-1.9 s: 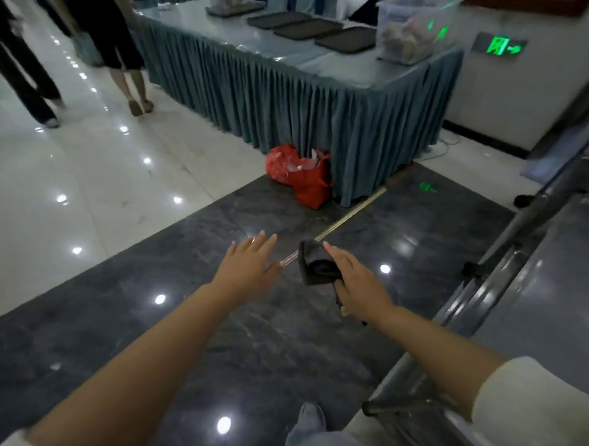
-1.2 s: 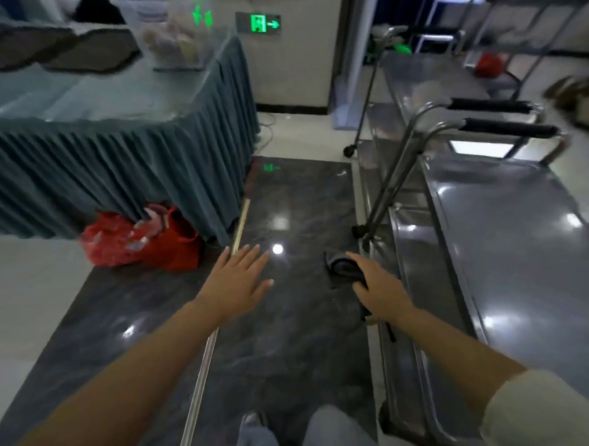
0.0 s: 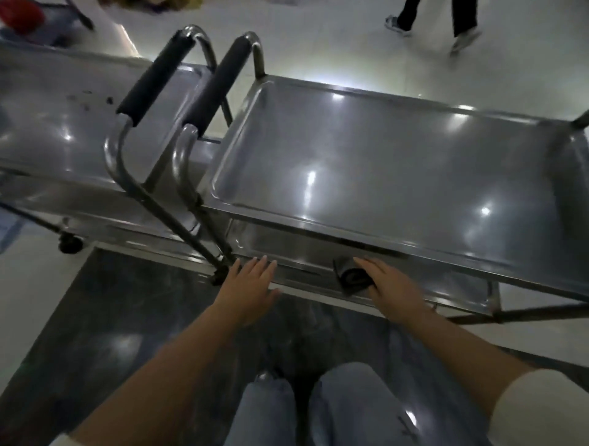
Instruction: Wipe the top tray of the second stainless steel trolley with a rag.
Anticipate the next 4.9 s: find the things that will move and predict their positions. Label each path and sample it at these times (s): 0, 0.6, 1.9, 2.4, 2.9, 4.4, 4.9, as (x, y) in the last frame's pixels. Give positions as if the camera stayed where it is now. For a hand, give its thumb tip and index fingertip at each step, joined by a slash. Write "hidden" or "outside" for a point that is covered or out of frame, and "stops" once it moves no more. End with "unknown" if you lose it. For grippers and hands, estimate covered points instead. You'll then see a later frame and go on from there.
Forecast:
dark gray and yellow rag: (353, 276) (344, 258) (293, 218) (274, 200) (328, 213) (426, 221) (408, 261)
left hand: (279, 285)/(274, 254) (299, 255)/(289, 234) (274, 235)/(268, 224) (275, 234)/(266, 219) (284, 238)/(273, 219) (351, 250)/(345, 226) (374, 256)/(368, 232)
right hand: (369, 285)/(356, 255) (339, 266)/(345, 252) (294, 221)/(295, 207) (275, 204)/(273, 191) (323, 220)/(331, 205) (420, 226)/(429, 214) (408, 271)/(410, 256)

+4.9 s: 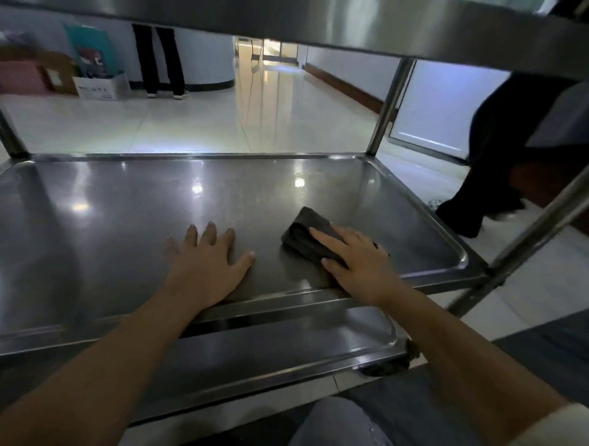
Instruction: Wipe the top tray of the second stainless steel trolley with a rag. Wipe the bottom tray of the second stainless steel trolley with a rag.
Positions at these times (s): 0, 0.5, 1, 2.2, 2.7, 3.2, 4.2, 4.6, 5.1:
dark gray and yellow rag: (315, 237) (341, 199) (358, 192) (341, 244) (265, 291) (224, 396) (237, 338) (144, 357) (153, 336)
left hand: (253, 254)/(231, 227) (258, 254)/(230, 225) (258, 255)/(229, 226) (227, 321)/(210, 260) (184, 342)/(178, 305) (112, 437)/(125, 384) (125, 424)/(64, 388) (112, 408)/(66, 391) (109, 404)/(62, 390)
right hand: (323, 256)/(313, 225) (338, 211)/(338, 189) (359, 202)/(360, 182) (337, 260)/(345, 228) (296, 306)/(272, 271) (255, 409)/(217, 389) (232, 350)/(241, 324) (152, 373)/(144, 348) (150, 354)/(151, 328)

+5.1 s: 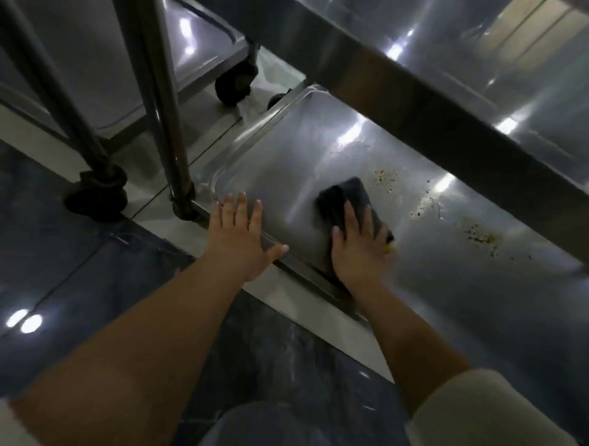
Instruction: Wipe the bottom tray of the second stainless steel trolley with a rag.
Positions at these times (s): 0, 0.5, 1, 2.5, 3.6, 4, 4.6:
dark gray and yellow rag: (348, 211) (361, 211) (316, 194) (544, 339) (443, 361) hidden hidden
left hand: (287, 242)/(257, 194) (288, 244)/(250, 194) (288, 247)/(265, 198) (443, 335)/(392, 255) (384, 365)/(357, 298) unknown
right hand: (335, 227)/(350, 201) (360, 232)/(371, 205) (320, 218)/(325, 190) (524, 342)/(551, 332) (466, 390)/(464, 348) unknown

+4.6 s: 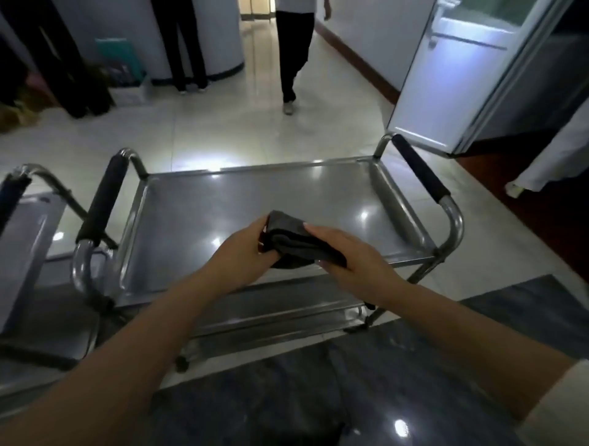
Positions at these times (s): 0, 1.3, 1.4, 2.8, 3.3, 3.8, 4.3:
dark gray and yellow rag: (294, 242) (514, 153) (508, 147) (390, 81) (341, 58) (289, 76) (246, 85)
left hand: (282, 248)/(282, 215) (486, 147)/(499, 130) (481, 144)/(487, 130) (372, 73)/(358, 73) (342, 59)/(334, 60) (292, 82)/(289, 84) (247, 85)/(242, 86)
right hand: (319, 260)/(306, 224) (541, 146)/(533, 134) (533, 139)/(527, 127) (388, 70)/(387, 70) (337, 46)/(336, 48) (290, 68)/(268, 59) (246, 80)/(235, 83)

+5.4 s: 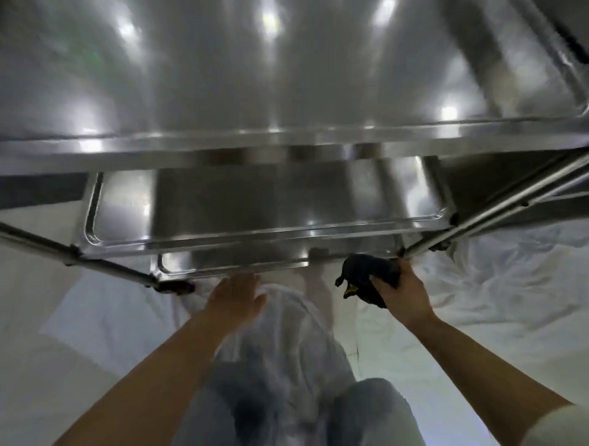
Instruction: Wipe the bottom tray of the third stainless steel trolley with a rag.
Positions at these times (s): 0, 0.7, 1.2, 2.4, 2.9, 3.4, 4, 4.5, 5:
dark gray and yellow rag: (370, 279) (340, 253) (323, 232) (299, 233) (248, 239) (259, 210) (268, 228) (220, 241) (185, 250)
left hand: (265, 291)/(258, 270) (272, 263)/(251, 252) (272, 261)/(248, 251) (260, 264)/(234, 250) (240, 269)/(202, 256) (228, 273)/(190, 262) (219, 286)/(197, 270) (206, 283)/(169, 272) (207, 283)/(171, 272)
right hand: (372, 277)/(385, 270) (333, 271)/(336, 249) (315, 238)/(316, 227) (299, 240)/(296, 226) (240, 256)/(244, 233) (250, 219)/(252, 201) (260, 237)/(263, 218) (224, 253)/(213, 240) (194, 263)/(179, 252)

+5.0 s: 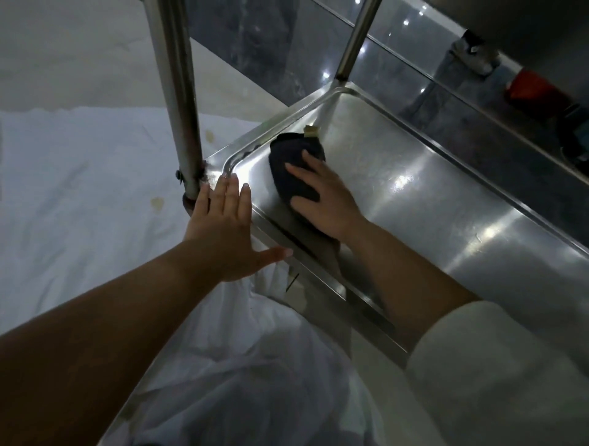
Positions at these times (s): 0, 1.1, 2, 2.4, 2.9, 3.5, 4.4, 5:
dark gray and yellow rag: (297, 170) (470, 240) (526, 318) (475, 315) outside hidden hidden hidden
left hand: (291, 247)/(247, 178) (313, 251)/(251, 190) (335, 261)/(319, 219) (431, 327)/(409, 276) (496, 421)/(480, 361) unknown
right hand: (289, 201)/(285, 165) (445, 241)/(464, 223) (493, 319)/(518, 301) (457, 356)/(469, 312) outside unknown

